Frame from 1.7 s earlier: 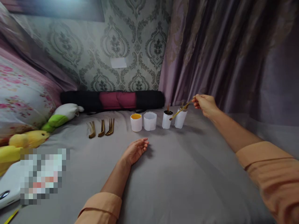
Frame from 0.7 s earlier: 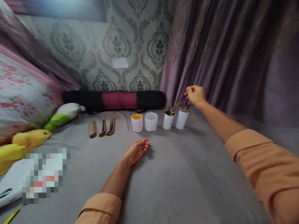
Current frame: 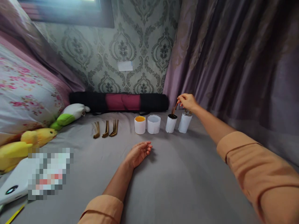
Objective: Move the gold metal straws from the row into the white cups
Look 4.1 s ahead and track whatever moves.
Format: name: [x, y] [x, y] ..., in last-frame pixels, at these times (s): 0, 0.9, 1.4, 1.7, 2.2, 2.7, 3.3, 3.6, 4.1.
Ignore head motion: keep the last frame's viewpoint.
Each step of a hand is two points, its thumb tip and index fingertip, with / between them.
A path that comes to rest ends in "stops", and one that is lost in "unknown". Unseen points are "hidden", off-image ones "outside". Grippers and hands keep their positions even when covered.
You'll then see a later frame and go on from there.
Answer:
right hand: [178, 97]/[177, 99] [172, 105]/[170, 106] [172, 106]/[170, 108] [172, 106]/[171, 108] [172, 105]/[170, 106] [172, 105]/[171, 106] [172, 104]/[171, 105] [173, 103]/[172, 104] [175, 102]/[173, 104]

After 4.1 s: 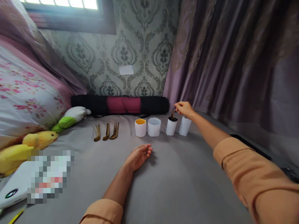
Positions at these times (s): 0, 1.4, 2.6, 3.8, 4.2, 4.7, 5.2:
left hand: [148, 147]/[150, 145] [148, 147]/[150, 145] [149, 146]/[150, 146] [138, 139]/[136, 140] [127, 136]/[125, 137] unknown
right hand: [175, 104]/[173, 106] [183, 113]/[181, 119] [160, 134]/[159, 138] stops

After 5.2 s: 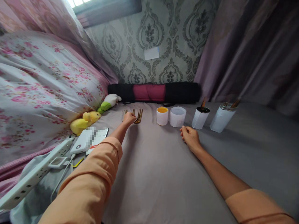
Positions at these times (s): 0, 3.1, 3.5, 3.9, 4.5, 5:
left hand: [136, 119]/[136, 119] [138, 117]/[138, 117] [140, 116]/[140, 115] [139, 114]/[141, 114] [141, 117]/[142, 115] [143, 119]/[143, 116]

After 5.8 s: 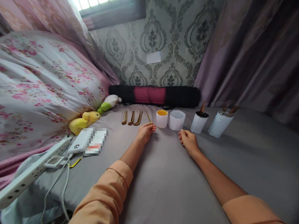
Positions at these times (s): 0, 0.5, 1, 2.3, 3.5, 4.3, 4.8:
gold metal straw: [149, 119] [152, 121] [153, 122] [168, 118] [179, 129] [181, 130] [183, 129]
left hand: [153, 126]/[154, 124] [158, 129]/[157, 127] [159, 131]/[159, 128] [163, 136]/[167, 134] [165, 140]/[170, 138] [165, 139]/[168, 138] [165, 138]/[167, 137]
right hand: [181, 130]/[179, 135] [181, 130]/[179, 135] [180, 131]/[178, 135] [181, 130]/[178, 133] [175, 132]/[173, 132] [176, 132]/[173, 133] [178, 131]/[176, 132]

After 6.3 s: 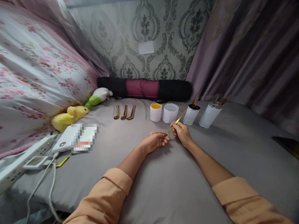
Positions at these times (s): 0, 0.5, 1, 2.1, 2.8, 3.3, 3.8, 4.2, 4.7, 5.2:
gold metal straw: [176, 123] [178, 121] [176, 125] [177, 128] [178, 128] [182, 124] [202, 110] [213, 102] [213, 95] [205, 98]
right hand: [173, 124]/[171, 126] [173, 125]/[171, 126] [177, 122]/[174, 124] [193, 115]/[189, 117] [194, 115]/[193, 118] [201, 112]/[200, 114] [229, 96]/[225, 98] [244, 86]/[238, 88] [243, 72]/[236, 77] [218, 82]/[214, 85]

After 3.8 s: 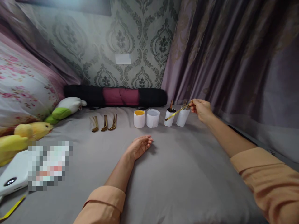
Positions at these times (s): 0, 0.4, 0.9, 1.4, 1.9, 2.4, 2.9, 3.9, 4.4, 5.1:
gold metal straw: [178, 112] [184, 105] [183, 100] [178, 103] [174, 107] [172, 108] [173, 108] [172, 109] [173, 107] hidden
right hand: [193, 100]/[191, 102] [200, 93]/[197, 95] [198, 84]/[195, 87] [185, 90]/[183, 93] [177, 97]/[176, 99] [175, 100]/[174, 102] [174, 101]/[174, 103] [173, 103]/[172, 105] [173, 103]/[173, 104] [176, 97]/[176, 100]

